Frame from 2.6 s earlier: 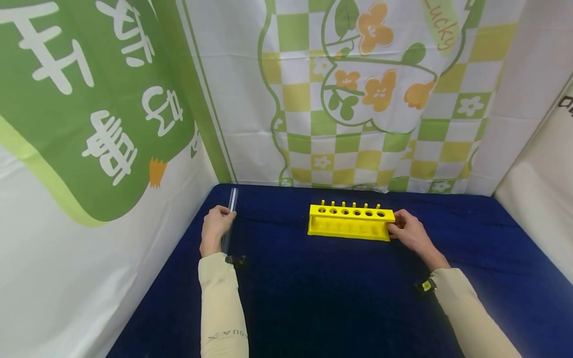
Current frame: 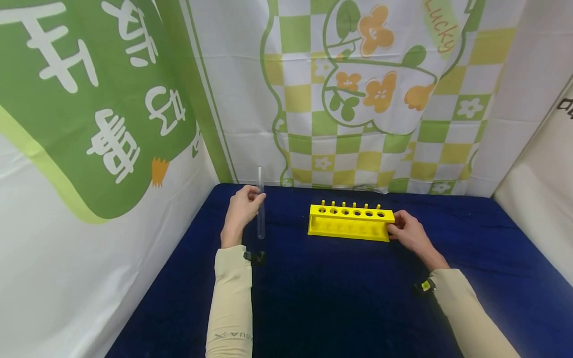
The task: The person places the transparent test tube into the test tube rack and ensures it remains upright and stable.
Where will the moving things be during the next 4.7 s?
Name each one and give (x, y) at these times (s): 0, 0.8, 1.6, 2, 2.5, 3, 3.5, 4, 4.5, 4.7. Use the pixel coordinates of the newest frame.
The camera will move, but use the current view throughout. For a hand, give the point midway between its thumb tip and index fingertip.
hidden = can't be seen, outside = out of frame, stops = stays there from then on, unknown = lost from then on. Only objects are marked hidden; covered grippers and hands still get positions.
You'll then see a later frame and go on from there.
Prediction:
transparent test tube: (261, 203) (269, 198) (275, 192) (278, 190) (285, 187) (295, 186) (304, 185) (310, 184) (319, 182) (318, 181)
left hand: (256, 193) (263, 187) (268, 184) (271, 181) (278, 181) (289, 181) (298, 183) (303, 184) (313, 183) (312, 182)

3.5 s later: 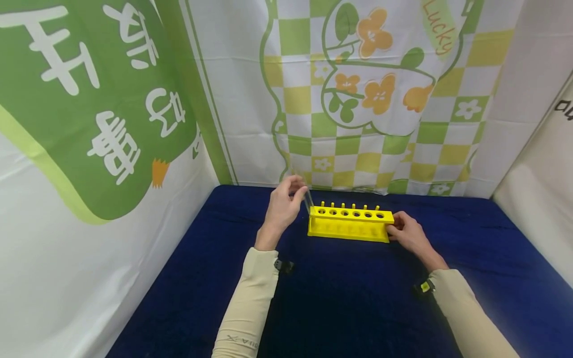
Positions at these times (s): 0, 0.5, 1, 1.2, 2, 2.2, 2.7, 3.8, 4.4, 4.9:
transparent test tube: (304, 186) (310, 185) (319, 183) (318, 182) (318, 183) (319, 185) (322, 193) (323, 201) stops
left hand: (297, 184) (302, 185) (313, 184) (312, 183) (312, 185) (312, 185) (315, 189) (316, 195) stops

